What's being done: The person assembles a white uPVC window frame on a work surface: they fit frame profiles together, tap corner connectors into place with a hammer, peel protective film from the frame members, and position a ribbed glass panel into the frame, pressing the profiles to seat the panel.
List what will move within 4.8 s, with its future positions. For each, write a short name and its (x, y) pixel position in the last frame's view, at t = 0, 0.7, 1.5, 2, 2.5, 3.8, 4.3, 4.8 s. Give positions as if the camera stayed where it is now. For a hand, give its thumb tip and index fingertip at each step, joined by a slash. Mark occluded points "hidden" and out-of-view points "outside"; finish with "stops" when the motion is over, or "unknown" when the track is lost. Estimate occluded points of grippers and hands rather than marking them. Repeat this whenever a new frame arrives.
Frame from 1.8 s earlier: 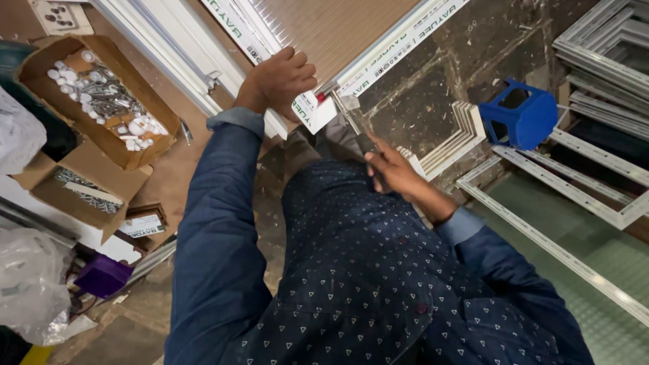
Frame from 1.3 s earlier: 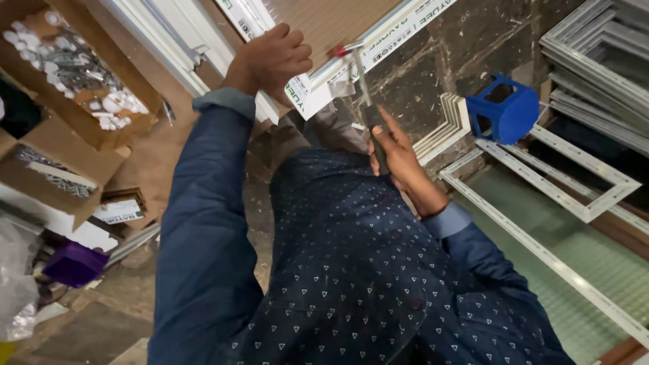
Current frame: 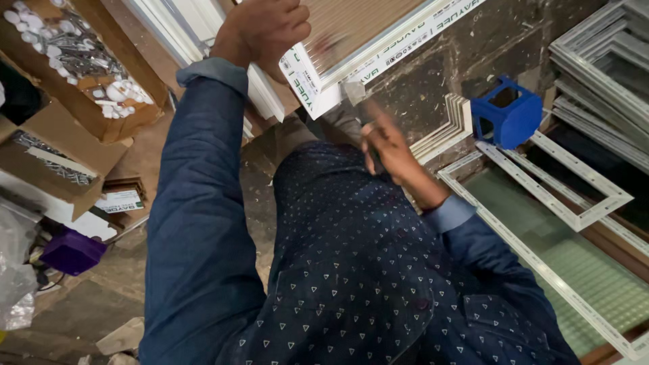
small hammer with red tip and black grip: (357, 101) (359, 76) (394, 29) (353, 30) (329, 51) outside outside (337, 10)
white uPVC window frame with ribbed panel: (350, 20) (371, 6) outside outside stops
left hand: (291, 75)/(292, 34) (279, 63)/(285, 8) (268, 62)/(279, 0) (300, 46)/(238, 44) (283, 37)/(243, 41) (302, 13)/(256, 12) stops
right hand: (365, 130)/(367, 101) (365, 116)/(365, 89) (393, 72)/(387, 64) (366, 46)/(363, 58) (346, 72)/(344, 79) (365, 7)/(364, 18) (345, 27)/(343, 32) (353, 43)/(352, 45)

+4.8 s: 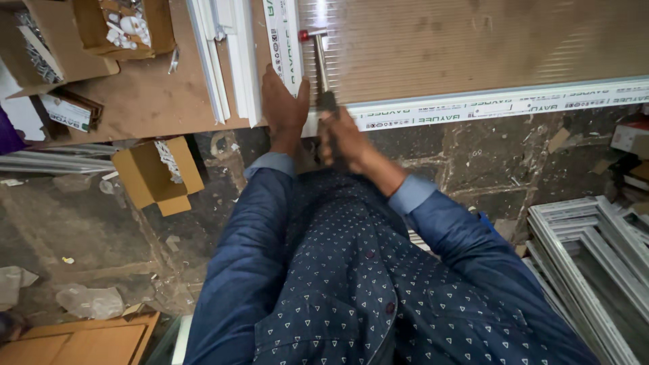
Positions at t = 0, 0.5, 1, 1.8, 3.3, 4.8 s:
small hammer with red tip and black grip: (324, 89) (323, 80) (346, 58) (336, 60) (324, 26) outside
left hand: (305, 78)/(270, 61) (306, 78)/(271, 60) (307, 75)/(271, 58) (302, 23)/(267, 11) (303, 29)/(266, 16) (309, 29)/(273, 19)
right hand: (326, 117)/(327, 120) (327, 107)/(328, 107) (340, 71)/(339, 88) (329, 84)/(330, 91) (319, 55)/(324, 62) outside/(340, 3)

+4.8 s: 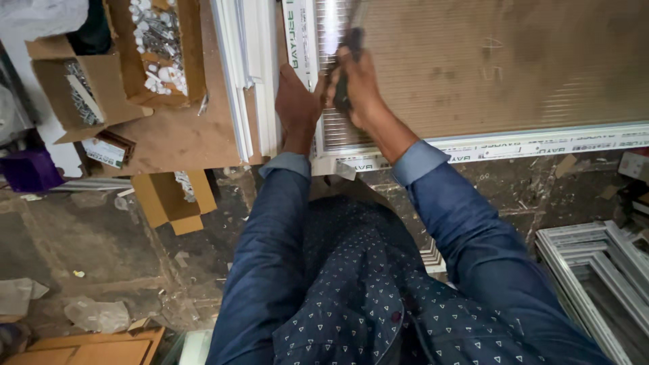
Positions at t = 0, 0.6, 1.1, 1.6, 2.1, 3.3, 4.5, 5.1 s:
small hammer with red tip and black grip: (351, 35) (332, 23) (360, 47) (335, 264) outside (443, 224) (562, 223) (596, 175)
white uPVC glazing bead strip: hidden hidden hidden hidden hidden hidden (286, 8) (383, 3)
left hand: (322, 73)/(290, 65) (323, 75)/(293, 65) (326, 73)/(293, 63) (312, 108)/(283, 92) (281, 220)/(257, 220) (262, 44)/(238, 17) (314, 50)/(280, 39) (415, 105)/(414, 97)
right hand: (348, 47)/(352, 54) (327, 40)/(332, 48) (349, 79)/(355, 77) (419, 319)/(368, 287) outside (425, 238)/(434, 228) (541, 240)/(568, 227) (577, 195)/(574, 190)

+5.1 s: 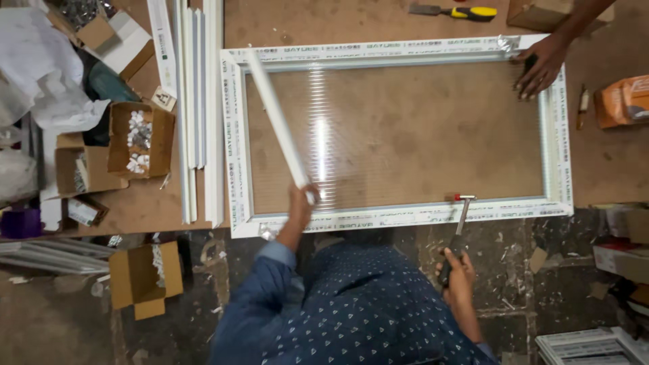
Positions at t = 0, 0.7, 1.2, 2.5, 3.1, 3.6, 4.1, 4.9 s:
small hammer with red tip and black grip: (458, 235) (529, 173) (529, 178) (597, 225) (604, 227) (599, 226) (578, 221) (576, 224)
white uPVC glazing bead strip: (281, 127) (468, 135) (487, 133) (510, 132) (508, 152) (504, 151) (512, 137) (507, 122)
left hand: (312, 185)/(312, 180) (440, 192)/(433, 189) (462, 199)/(453, 176) (510, 176)/(498, 157) (512, 181)/(502, 160) (508, 180)/(497, 159) (534, 190)/(505, 168) (524, 186)/(498, 161)
right hand: (448, 251)/(449, 249) (517, 186)/(519, 185) (522, 194)/(523, 195) (590, 245)/(592, 236) (597, 248)/(597, 243) (593, 248)/(593, 241) (571, 244)/(572, 234) (568, 245)/(571, 234)

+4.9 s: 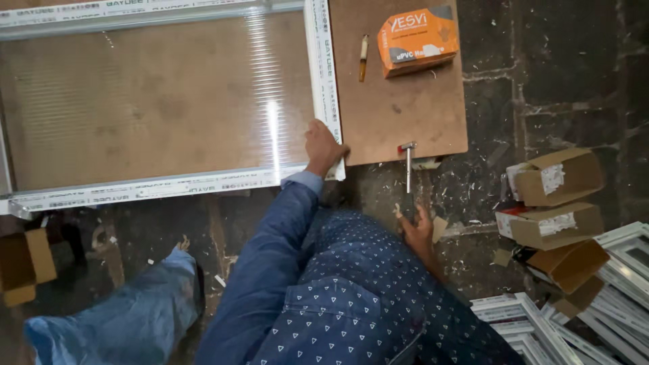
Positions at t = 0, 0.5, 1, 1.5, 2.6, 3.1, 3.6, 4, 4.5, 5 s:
small hammer with red tip and black grip: (409, 190) (406, 186) (411, 193) (411, 180) (414, 202) (413, 203) (406, 205) (391, 225) (383, 239) (345, 241)
white uPVC glazing bead strip: (316, 79) (322, 92) (327, 95) (321, 87) (325, 91) (327, 96) (329, 99) (335, 104) (335, 97) (338, 176)
white uPVC window frame with ribbed panel: (157, 99) (157, 99) (157, 99) (157, 99) (157, 99) (157, 99) (168, 113) (166, 110) (162, 102) (189, 114)
left hand: (347, 151)/(318, 124) (329, 165)/(321, 126) (334, 157)/(353, 150) (328, 159)/(352, 154) (324, 159)/(351, 153) (335, 156)/(354, 155) (331, 164)/(357, 160) (334, 173)/(363, 162) (336, 176)/(366, 163) (336, 185)/(361, 170)
right hand: (398, 213)/(406, 201) (396, 207)/(403, 194) (394, 216)/(401, 204) (399, 201)/(410, 189) (397, 223)/(409, 213) (399, 224)/(407, 214) (392, 219)/(392, 215) (383, 242)/(370, 238) (367, 262)/(373, 250) (347, 282)/(349, 244)

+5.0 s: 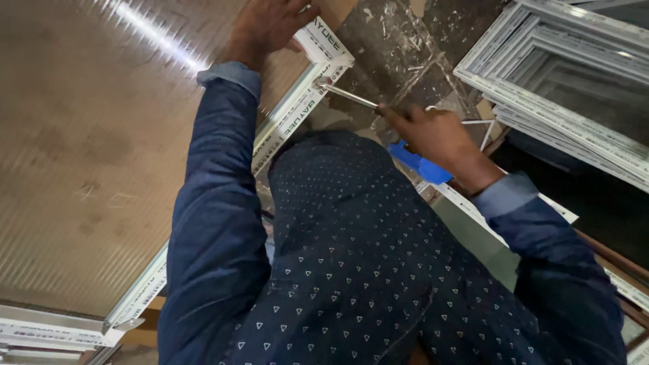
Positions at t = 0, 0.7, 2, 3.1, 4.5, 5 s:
small hammer with red tip and black grip: (373, 105) (367, 97) (400, 34) (418, 24) (323, 96) (325, 95)
white uPVC glazing bead strip: (297, 39) (300, 37) outside outside hidden hidden
white uPVC window frame with ribbed panel: (91, 132) (92, 123) (94, 160) (109, 138) (104, 117) (108, 115)
left hand: (303, 51)/(317, 8) (313, 53)/(316, 14) (290, 36)/(278, 23) (298, 30)/(294, 14) (299, 29)/(296, 13) (297, 29)/(289, 14)
right hand: (404, 139)/(381, 105) (409, 118)/(370, 98) (414, 58)/(404, 61) (424, 52)/(420, 49) (370, 112)/(330, 100) (369, 109)/(329, 100)

